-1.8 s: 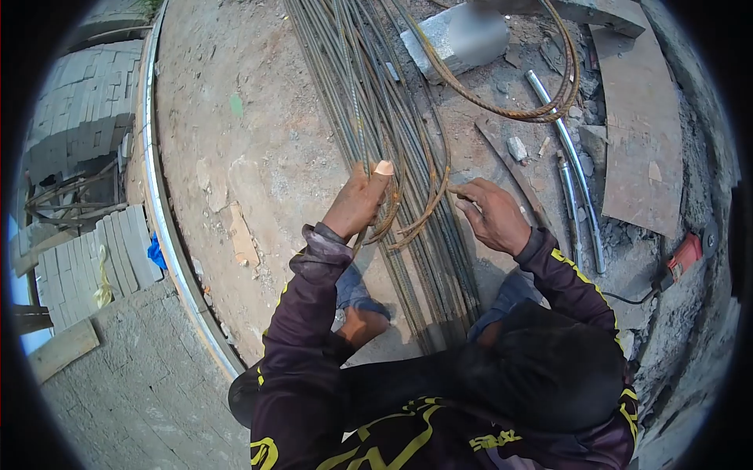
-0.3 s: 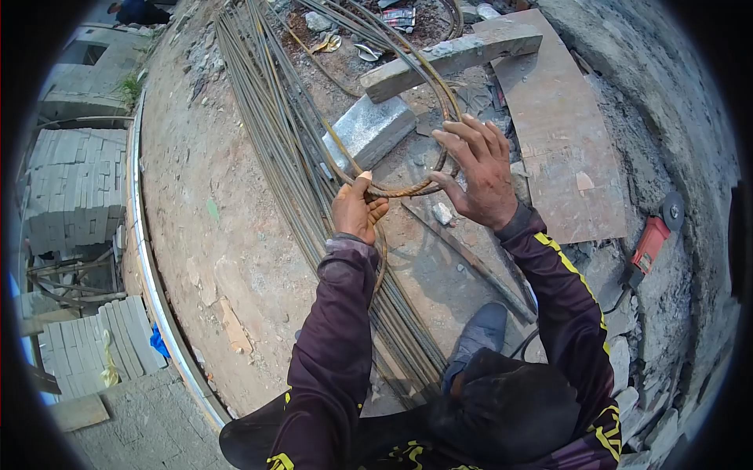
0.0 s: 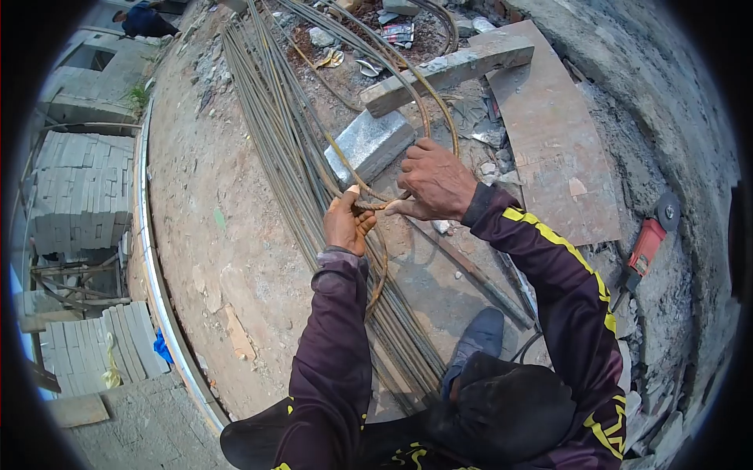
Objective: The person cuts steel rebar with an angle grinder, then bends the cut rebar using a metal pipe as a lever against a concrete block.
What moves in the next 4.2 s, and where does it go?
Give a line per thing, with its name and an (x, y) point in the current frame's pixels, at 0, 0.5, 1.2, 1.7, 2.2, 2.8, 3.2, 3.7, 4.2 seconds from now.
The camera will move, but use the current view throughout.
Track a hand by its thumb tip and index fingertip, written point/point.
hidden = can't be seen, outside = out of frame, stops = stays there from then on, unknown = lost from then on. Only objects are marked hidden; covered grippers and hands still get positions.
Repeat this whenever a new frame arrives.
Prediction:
red angle grinder: (648, 243) (648, 243) (652, 235) (573, 278) (545, 288) (557, 285) (551, 260) (580, 263) (556, 300)
long rusty rebar with a U-shaped bend: (394, 208) (436, 255) (402, 269) stops
left hand: (352, 186)/(352, 193) (406, 240)/(411, 247) (491, 323)/(488, 309) (534, 356)/(531, 299) (505, 360)/(511, 318) (526, 365)/(527, 325) (518, 352)/(518, 312) (517, 372)/(518, 335) (379, 188)/(357, 170)
right hand: (395, 215)/(418, 188) (455, 262)/(464, 247) (643, 241)/(640, 246) (561, 304)/(560, 270) (526, 312)/(533, 281) (524, 305)/(531, 295) (522, 283)/(530, 270) (560, 279)/(570, 263) (543, 331)/(556, 303)

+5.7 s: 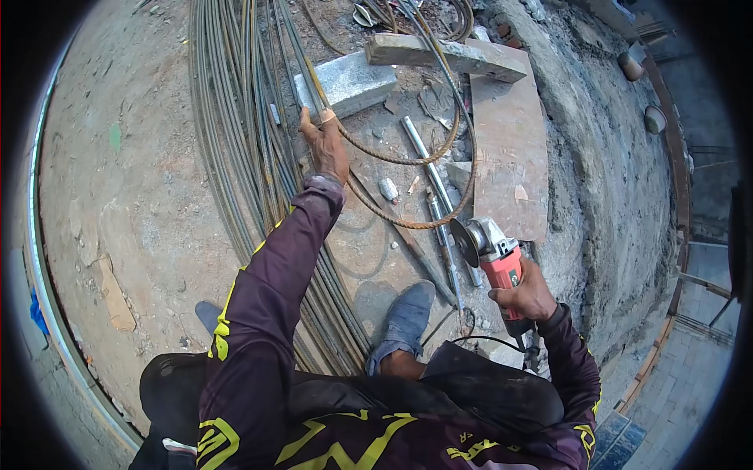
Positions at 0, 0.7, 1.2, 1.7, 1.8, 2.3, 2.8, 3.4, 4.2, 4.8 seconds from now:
red angle grinder: (501, 268) (501, 263) (500, 261) (501, 259) (501, 259) stops

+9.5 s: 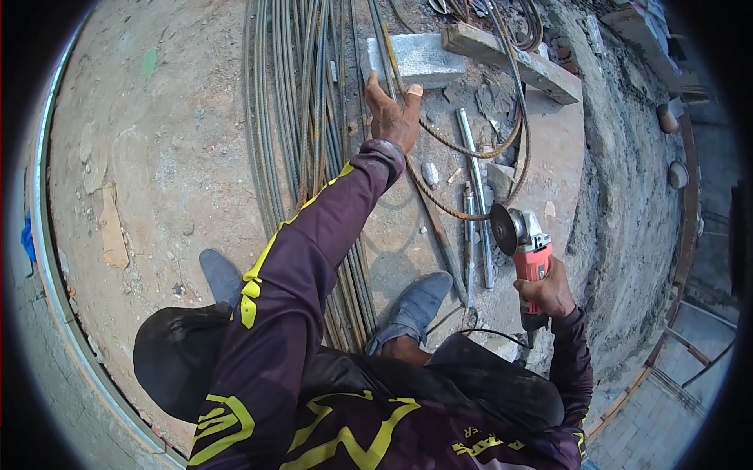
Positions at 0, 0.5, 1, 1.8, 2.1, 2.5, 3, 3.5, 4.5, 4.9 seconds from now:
red angle grinder: (532, 260) (531, 254) (531, 254) (531, 258) (530, 253) (531, 258) (549, 284) (556, 268) (582, 284) (574, 276)
right hand: (519, 284)/(525, 269) (519, 279)/(525, 261) (518, 279)/(525, 263) (518, 283)/(524, 266) (519, 279)/(525, 261) (518, 284)/(524, 267) (528, 303)/(533, 290) (535, 273)/(534, 265) (572, 290)/(561, 272) (565, 276)/(554, 270)

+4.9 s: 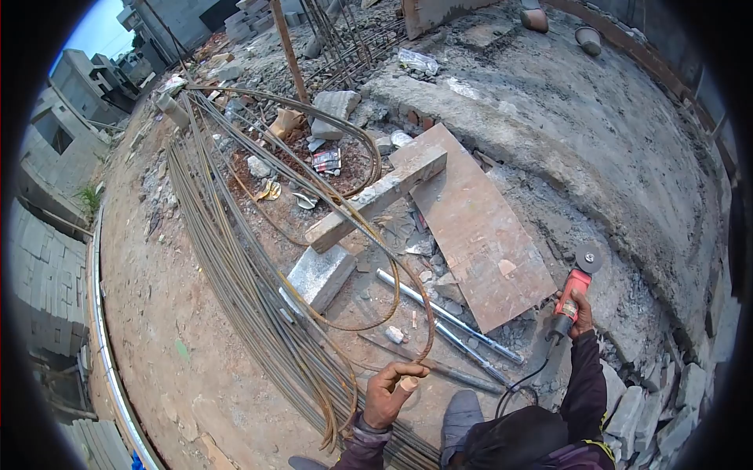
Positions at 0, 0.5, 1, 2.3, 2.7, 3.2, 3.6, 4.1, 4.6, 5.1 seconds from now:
red angle grinder: (575, 290) (573, 288) (578, 274) stops
long rusty rebar with a U-shaped bend: (406, 367) (406, 365) (394, 368) (420, 356) (420, 356) (414, 363) (355, 417) (316, 429) (312, 433) (318, 432)
rusty metal bending lever bar: (441, 370) (441, 370) (441, 370) (441, 370) (441, 370) (441, 370) (441, 370) (441, 370) (422, 358) (442, 377)
left hand: (415, 380)/(420, 370) (402, 376)/(405, 366) (361, 364)/(364, 355) (420, 370)/(408, 357) (397, 383)/(385, 367) (382, 390)/(377, 375) (309, 420)/(338, 403) (242, 353)/(257, 350) (244, 361)/(252, 369) (237, 373)/(249, 376)
right hand: (576, 291)/(565, 294) (567, 294)/(569, 294) (575, 278)/(576, 277) (521, 298)/(515, 287) (408, 268)/(408, 278) (384, 269)/(390, 286) (269, 371)/(286, 378) (310, 412)/(318, 407) (455, 379)/(458, 366) (480, 404)/(484, 389)

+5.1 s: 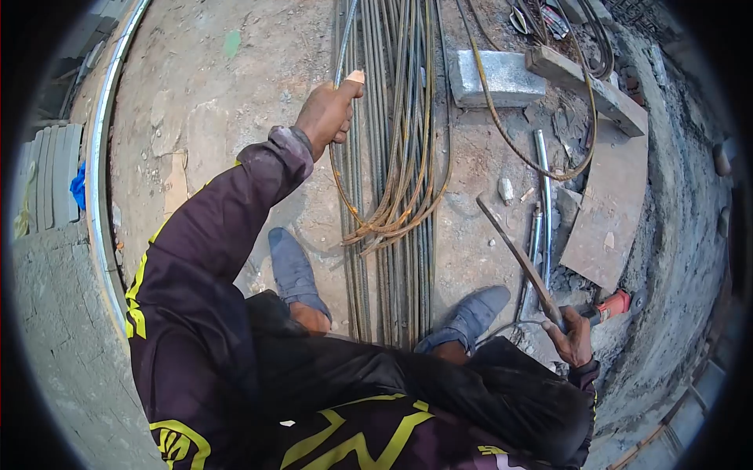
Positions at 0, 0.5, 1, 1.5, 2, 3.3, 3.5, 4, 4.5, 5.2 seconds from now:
long rusty rebar with a U-shaped bend: (366, 223) (357, 223) (357, 224) (358, 222) (362, 221) (358, 195) (371, 201) (360, 225) (374, 210) (363, 220)
rusty metal bending lever bar: (526, 268) (456, 263) (425, 246) (440, 240) (430, 248) (448, 242) (450, 251) (443, 246) (446, 243) (433, 257)
left hand: (358, 80)/(359, 97) (343, 84)/(343, 104) (347, 82)/(342, 104) (350, 84)/(344, 104) (350, 82)/(345, 99) (368, 88)/(364, 106) (391, 87)/(387, 102) (379, 89)/(367, 108) (402, 94)/(384, 111) (402, 96)/(384, 103)
right hand: (545, 322)/(553, 311) (551, 287)/(556, 261) (513, 276)/(530, 255) (521, 269)/(522, 236) (520, 281)/(528, 247) (508, 262)/(523, 246) (501, 262)/(515, 246) (496, 261)/(505, 245) (477, 256)/(487, 242) (477, 281)/(485, 270)

